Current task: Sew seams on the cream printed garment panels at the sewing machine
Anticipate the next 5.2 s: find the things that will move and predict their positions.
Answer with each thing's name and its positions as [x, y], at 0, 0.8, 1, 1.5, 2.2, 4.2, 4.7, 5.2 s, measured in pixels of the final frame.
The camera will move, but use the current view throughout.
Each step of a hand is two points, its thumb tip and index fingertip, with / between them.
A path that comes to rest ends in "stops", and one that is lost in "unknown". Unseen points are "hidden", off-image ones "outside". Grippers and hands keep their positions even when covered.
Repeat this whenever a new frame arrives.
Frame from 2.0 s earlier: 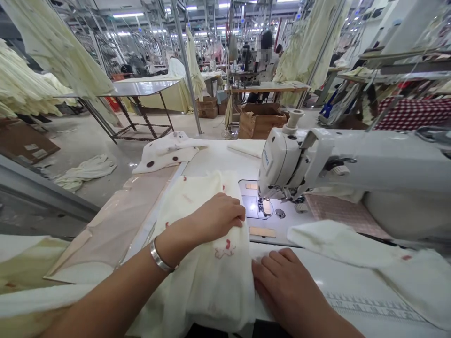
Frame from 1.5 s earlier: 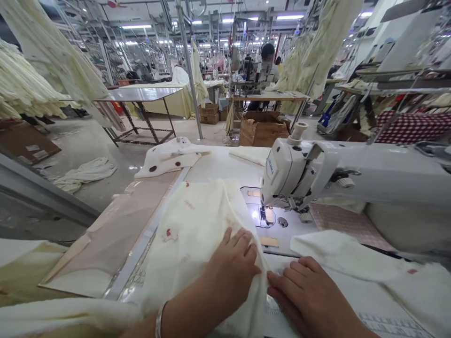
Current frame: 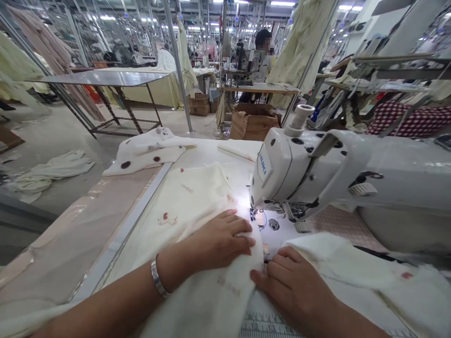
cream printed garment: [197, 235] [193, 243] [186, 257] [157, 250] [162, 246] [169, 236] [221, 269] [226, 271]
right hand: [264, 275]/[255, 279] [147, 330]/[122, 291] [166, 231]/[167, 204] [273, 259]/[263, 254] [251, 274]/[246, 259] [274, 227]/[274, 231] [277, 227]/[270, 228] [272, 263]/[265, 233]

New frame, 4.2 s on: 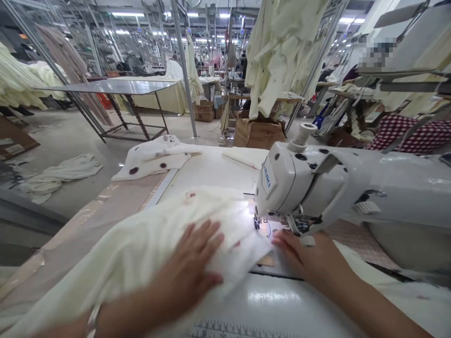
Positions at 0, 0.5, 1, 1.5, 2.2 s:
cream printed garment: [173, 244] [223, 281] [228, 282] [225, 276] [227, 268]
left hand: [224, 277]/[227, 239] [255, 266]/[260, 250] [260, 268]/[258, 250] [260, 267]/[259, 250] [261, 254]/[254, 221]
right hand: [278, 239]/[277, 243] [280, 238]/[273, 240] [275, 276]/[269, 245] [289, 244]/[278, 237] [271, 258]/[263, 230]

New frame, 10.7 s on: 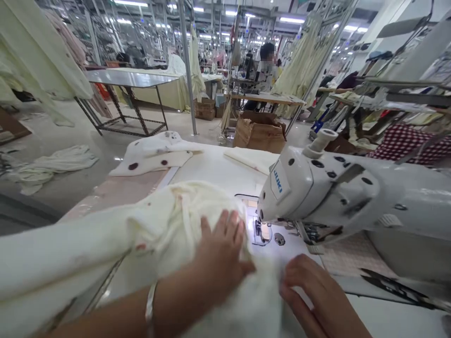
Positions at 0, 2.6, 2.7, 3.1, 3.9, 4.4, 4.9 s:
cream printed garment: [173, 246] [150, 277] [158, 269] [167, 265] [180, 260] [176, 261] [179, 257]
left hand: [254, 250]/[244, 220] [252, 230]/[252, 229] [255, 230]/[254, 231] [273, 281]/[264, 243] [278, 309]/[268, 272] outside/[278, 294] outside/[273, 309]

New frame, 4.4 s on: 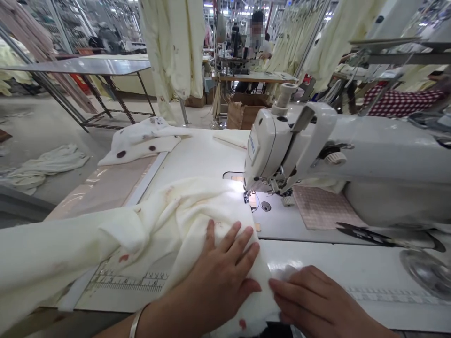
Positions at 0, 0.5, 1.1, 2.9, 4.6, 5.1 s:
cream printed garment: [169, 230] [171, 227] [167, 221] [93, 296] [157, 256] [162, 251]
left hand: [258, 280]/[261, 246] [260, 282]/[257, 258] [248, 254]/[251, 234] [227, 285]/[235, 299] [236, 202]/[237, 200] [248, 254]/[250, 232]
right hand: [284, 309]/[275, 303] [282, 283]/[263, 277] [266, 253]/[256, 252] unknown

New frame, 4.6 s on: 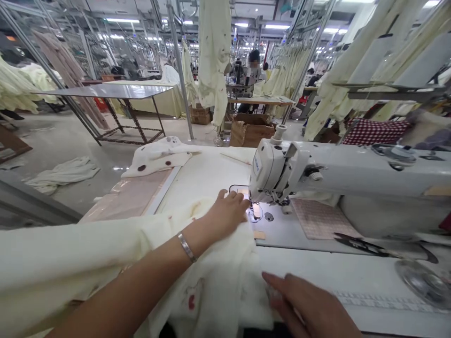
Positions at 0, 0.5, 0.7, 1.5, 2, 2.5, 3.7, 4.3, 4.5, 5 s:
cream printed garment: [176, 258] [180, 254] [178, 248] [191, 226] [187, 220] [191, 204] [188, 209] [187, 203] stops
left hand: [244, 212]/[245, 210] [256, 259]/[257, 239] [257, 259]/[258, 234] [249, 221]/[250, 223] [243, 207]/[245, 206] [244, 187]/[246, 186] [252, 248]/[252, 248] [248, 221]/[249, 214] [249, 224]/[249, 220] [249, 223]/[250, 228]

